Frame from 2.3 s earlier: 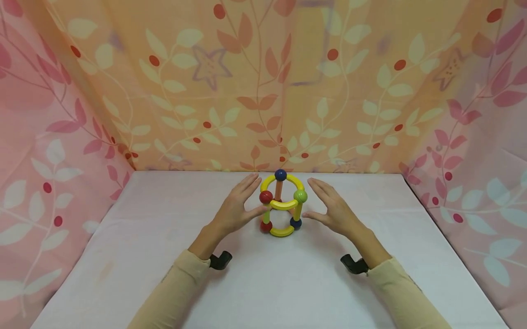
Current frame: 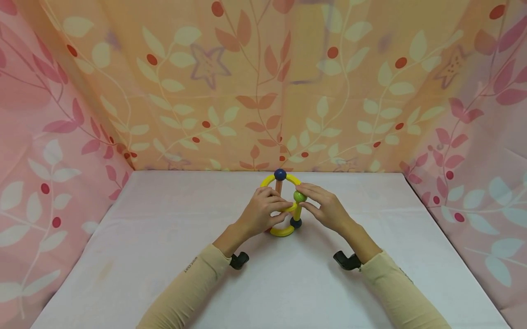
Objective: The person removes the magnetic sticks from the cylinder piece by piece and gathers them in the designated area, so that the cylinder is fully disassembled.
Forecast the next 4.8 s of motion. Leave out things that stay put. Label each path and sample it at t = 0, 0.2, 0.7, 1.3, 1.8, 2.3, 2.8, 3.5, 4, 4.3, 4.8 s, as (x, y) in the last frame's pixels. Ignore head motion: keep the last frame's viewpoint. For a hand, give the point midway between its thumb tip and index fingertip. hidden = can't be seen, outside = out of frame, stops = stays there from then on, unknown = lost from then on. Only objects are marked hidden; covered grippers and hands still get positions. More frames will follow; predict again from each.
yellow curved magnetic stick: (289, 208) (289, 208) (287, 208) (274, 211) (271, 208) (273, 209) (273, 209) (273, 207) (273, 207) (272, 208) (276, 213)
left hand: (290, 211) (290, 211) (290, 211) (289, 209) (285, 204) (272, 196) (267, 196) stops
right hand: (298, 198) (298, 198) (298, 198) (297, 199) (298, 198) (298, 199) (282, 207) (271, 206) (270, 207) (269, 211) (272, 216)

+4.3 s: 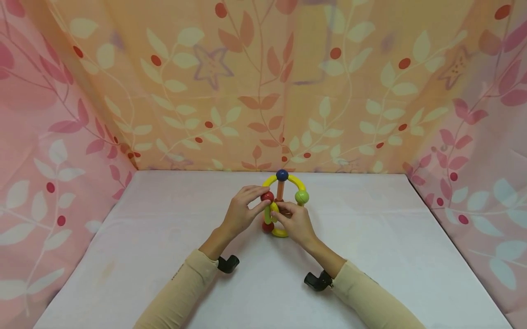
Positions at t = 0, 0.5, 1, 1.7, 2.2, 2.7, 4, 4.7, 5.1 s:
yellow curved magnetic stick: (274, 208) (278, 213) (290, 216) (314, 211) (330, 197) (338, 187) (338, 194) hidden hidden
right hand: (271, 211) (274, 216) (287, 219) (311, 214) (328, 200) (336, 189) (339, 195) (332, 191) (323, 195)

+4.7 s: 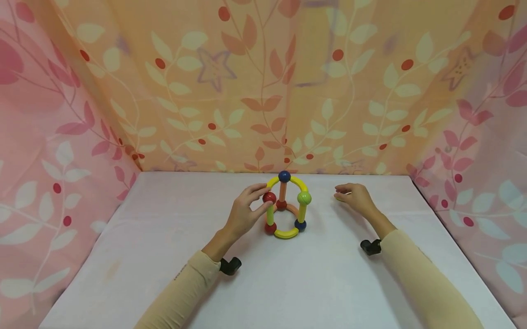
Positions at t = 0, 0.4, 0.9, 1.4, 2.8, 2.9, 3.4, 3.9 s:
red magnetic ball: (269, 198) (269, 198) (269, 198) (269, 198) (295, 214) stops
light green straight magnetic stick: (270, 215) (270, 215) (270, 215) (271, 214) (295, 230) stops
yellow curved magnetic stick: (272, 183) (272, 183) (272, 183) (271, 183) (276, 208) stops
yellow curved magnetic stick: (300, 183) (300, 183) (300, 183) (300, 182) (287, 185) stops
left hand: (271, 197) (269, 194) (268, 202) (272, 215) (297, 231) (297, 231) (284, 220) (272, 208)
right hand: (335, 192) (326, 196) (309, 207) (299, 213) (299, 202) (300, 202) (312, 201) (300, 210)

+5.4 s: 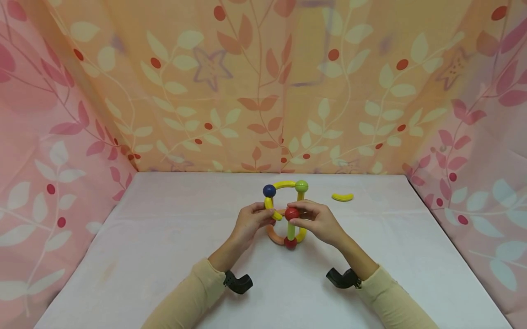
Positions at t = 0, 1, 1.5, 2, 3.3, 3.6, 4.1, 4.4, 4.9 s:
red magnetic ball: (292, 214) (292, 215) (293, 214) (293, 214) (319, 184) stops
left hand: (272, 208) (271, 217) (285, 228) (296, 224) stops
right hand: (288, 215) (288, 215) (289, 215) (290, 215) (317, 184) (315, 184) (318, 182) (323, 179) (329, 182)

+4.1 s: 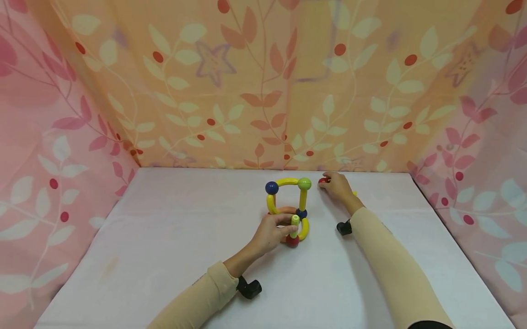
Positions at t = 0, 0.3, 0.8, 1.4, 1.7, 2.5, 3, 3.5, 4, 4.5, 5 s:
light green straight magnetic stick: (295, 226) (295, 226) (295, 226) (295, 226) (295, 226) (294, 227) (296, 225) (309, 219) (352, 207) (363, 216) (372, 219)
left hand: (298, 225) (298, 224) (298, 224) (298, 226) (295, 229) (294, 243) stops
right hand: (321, 179) (326, 177) (333, 181) (307, 213) (296, 221) (291, 227) (293, 224) (307, 216) (351, 209) (367, 220) (359, 208)

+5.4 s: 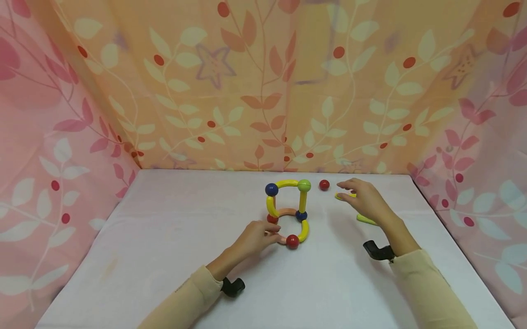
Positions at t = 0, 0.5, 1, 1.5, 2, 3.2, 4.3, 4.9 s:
yellow curved magnetic stick: (271, 207) (271, 207) (270, 205) (263, 203) (248, 204) hidden (178, 215) (178, 215)
left hand: (281, 235) (268, 210) (272, 207) (265, 203) (248, 204) (181, 205) (274, 186) (272, 185)
right hand: (338, 192) (304, 182) (268, 190) (267, 192) (267, 192) (267, 191) (278, 186) (283, 188)

